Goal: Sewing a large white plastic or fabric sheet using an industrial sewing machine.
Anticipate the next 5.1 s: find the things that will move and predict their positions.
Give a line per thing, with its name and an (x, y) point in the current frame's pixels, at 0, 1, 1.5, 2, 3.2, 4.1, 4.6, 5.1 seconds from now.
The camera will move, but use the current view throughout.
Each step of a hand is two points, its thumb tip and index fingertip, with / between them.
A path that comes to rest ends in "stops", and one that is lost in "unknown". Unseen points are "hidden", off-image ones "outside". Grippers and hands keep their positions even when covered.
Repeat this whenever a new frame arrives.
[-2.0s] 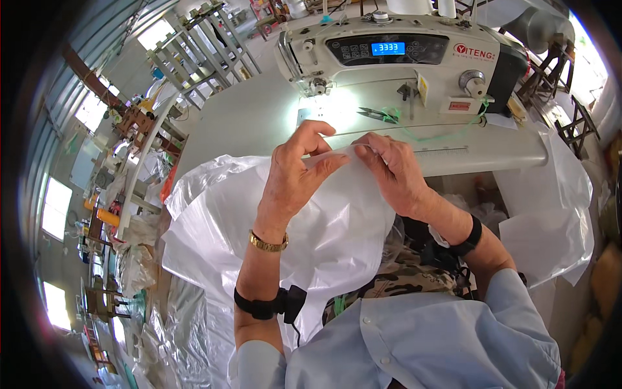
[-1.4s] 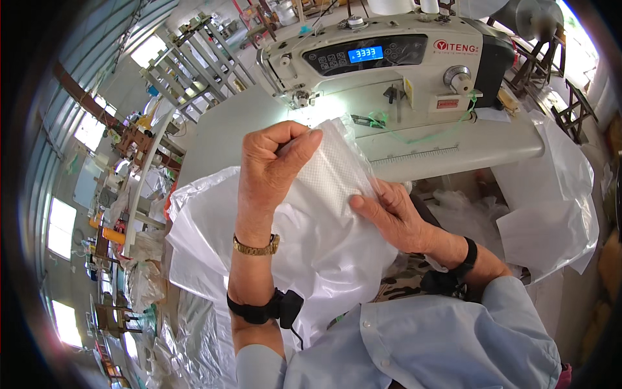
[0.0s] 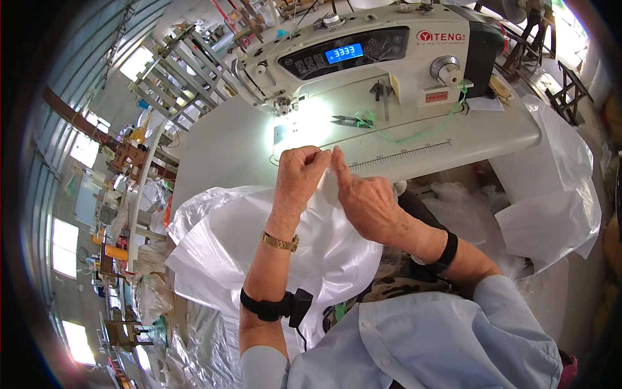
large white plastic sheet: (292, 253) (277, 231) (271, 233) (266, 228) (262, 211) (259, 209) (258, 210) (256, 215)
left hand: (333, 149)/(320, 172) (293, 127)/(297, 134) (301, 135)/(303, 144) (306, 137)/(301, 139) (303, 156)/(302, 145) (300, 144)/(295, 140) (297, 150)/(295, 151) (298, 143)/(294, 142)
right hand: (356, 200)/(347, 149) (308, 135)/(311, 140) (327, 155)/(310, 133) (318, 140)/(313, 139) (312, 142)/(316, 143) (299, 117)/(307, 117) (298, 117)/(306, 118) (299, 119)/(311, 120)

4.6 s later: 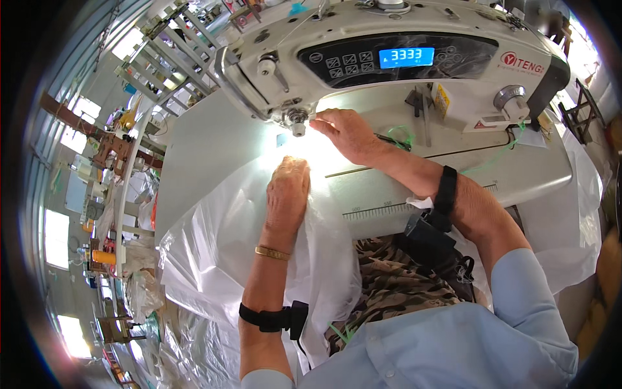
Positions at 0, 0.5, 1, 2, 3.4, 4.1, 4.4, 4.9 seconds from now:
large white plastic sheet: (258, 243) (255, 245) (252, 253) (263, 257) (272, 285) (271, 281) (269, 282) (271, 267)
left hand: (306, 167)/(303, 168) (306, 156)/(301, 153) (291, 180)/(282, 167) (261, 204)/(251, 184) (310, 297)/(310, 296) (303, 295)/(314, 293) (290, 293)/(294, 297) (300, 297)/(299, 298)
right hand: (309, 125)/(318, 124) (310, 128)/(324, 127) (366, 243)/(370, 238) (337, 297)/(346, 294) (322, 336)/(335, 332) (315, 359)/(329, 348) (316, 290)/(327, 289) (293, 291)/(298, 291)

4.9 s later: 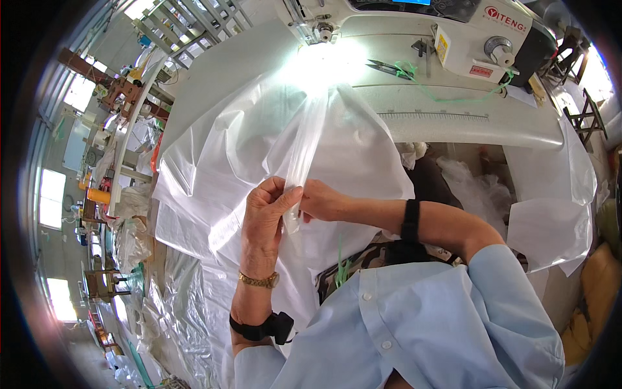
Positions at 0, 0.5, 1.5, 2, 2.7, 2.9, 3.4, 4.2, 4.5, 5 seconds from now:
large white plastic sheet: (272, 165) (265, 178) (248, 162) (238, 142) (231, 181) (240, 183) (240, 181) (244, 174) (245, 174) (246, 155)
left hand: (298, 187)/(296, 191) (323, 188)/(316, 201) (269, 184)/(268, 188) (300, 185)/(294, 184) (315, 209)/(316, 202) (314, 212)/(311, 192) (316, 195)/(301, 182) (303, 200)/(300, 184) (326, 200)/(324, 184) (343, 185)/(337, 187)
right hand: (288, 201)/(292, 206) (399, 180)/(405, 173) (310, 184)/(318, 178) (259, 204)/(254, 193) (321, 141)/(320, 136) (321, 137)/(316, 132) (324, 134)/(313, 125) (313, 111)/(319, 104) (312, 102)/(314, 93) (326, 107)/(330, 85)

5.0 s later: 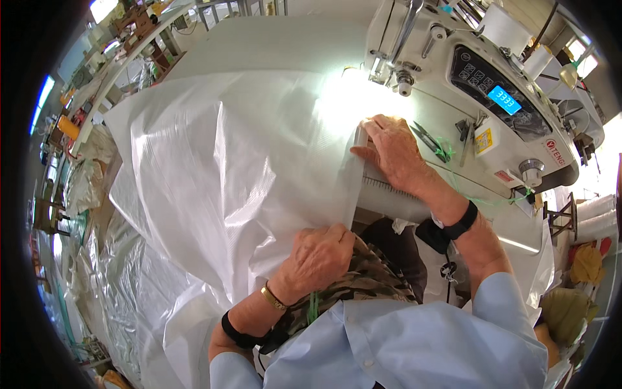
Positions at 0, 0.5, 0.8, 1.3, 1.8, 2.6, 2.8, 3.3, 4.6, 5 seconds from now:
large white plastic sheet: (248, 170) (239, 145) (241, 141) (244, 145) (253, 156) (294, 188) (290, 201) (295, 189) (296, 204) (310, 216)
left hand: (346, 245)/(340, 246) (347, 171)/(346, 170) (356, 127)/(349, 133) (299, 165)/(290, 136) (274, 133)/(282, 106) (267, 135)/(270, 111) (267, 147)/(265, 121) (336, 259)/(334, 241) (278, 263)/(276, 260) (284, 271)/(279, 271)
right hand: (354, 151)/(366, 128) (360, 156)/(366, 121) (365, 142)/(365, 125) (372, 139)/(371, 128) (308, 230)/(312, 222) (424, 256)/(421, 257) (422, 244)/(429, 245) (294, 237)/(295, 232) (294, 226)/(295, 224) (325, 298)/(327, 298)

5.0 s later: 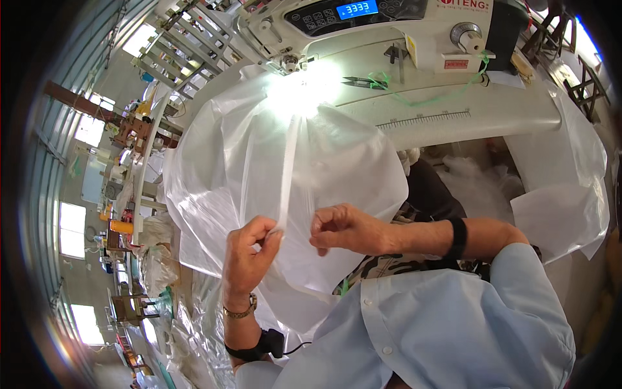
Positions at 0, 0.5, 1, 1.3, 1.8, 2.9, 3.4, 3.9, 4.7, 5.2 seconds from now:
large white plastic sheet: (277, 185) (278, 187) (280, 182) (272, 189) (253, 196) (249, 170) (247, 181) (242, 188) (237, 195) (245, 194)
left hand: (275, 231)/(272, 232) (324, 244)/(325, 240) (313, 225)/(316, 229) (300, 219)/(302, 231) (313, 220)/(317, 217) (290, 221)/(292, 219) (304, 230)/(303, 223) (310, 231)/(294, 212) (293, 221)/(291, 215) (323, 217)/(322, 206)
right hand: (312, 243)/(316, 244) (331, 253)/(338, 246) (336, 258)/(330, 249) (413, 199)/(412, 195) (332, 252)/(331, 242) (286, 234)/(271, 228) (305, 163)/(306, 157) (309, 167)/(305, 160) (306, 152)/(309, 139) (308, 135)/(306, 117)

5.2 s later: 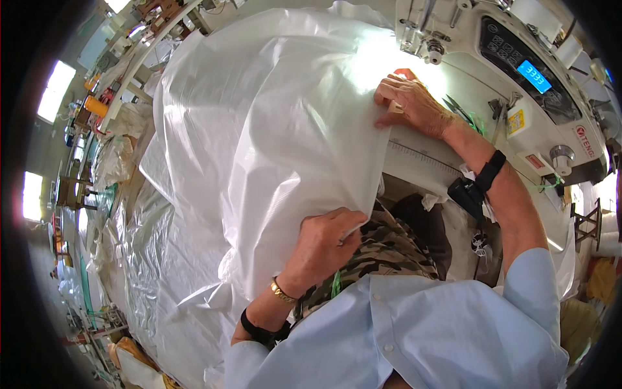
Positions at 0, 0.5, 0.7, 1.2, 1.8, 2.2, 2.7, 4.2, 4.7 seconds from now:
large white plastic sheet: (270, 151) (287, 119) (286, 110) (293, 101) (284, 111) (286, 123) (289, 123) (314, 132) (337, 164)
left hand: (356, 228)/(363, 216) (371, 221)/(373, 219) (364, 198)/(361, 198) (380, 113)/(370, 117) (300, 119)/(302, 102) (296, 95)/(303, 85) (295, 96)/(301, 86) (304, 191)/(312, 179) (301, 151)/(278, 151)
right hand: (377, 125)/(385, 104) (384, 123)/(396, 101) (381, 133)/(393, 99) (392, 128)/(391, 97) (393, 121)/(389, 89) (352, 205)/(352, 199) (304, 201)/(317, 213) (365, 111)/(361, 102) (351, 131)/(352, 122)

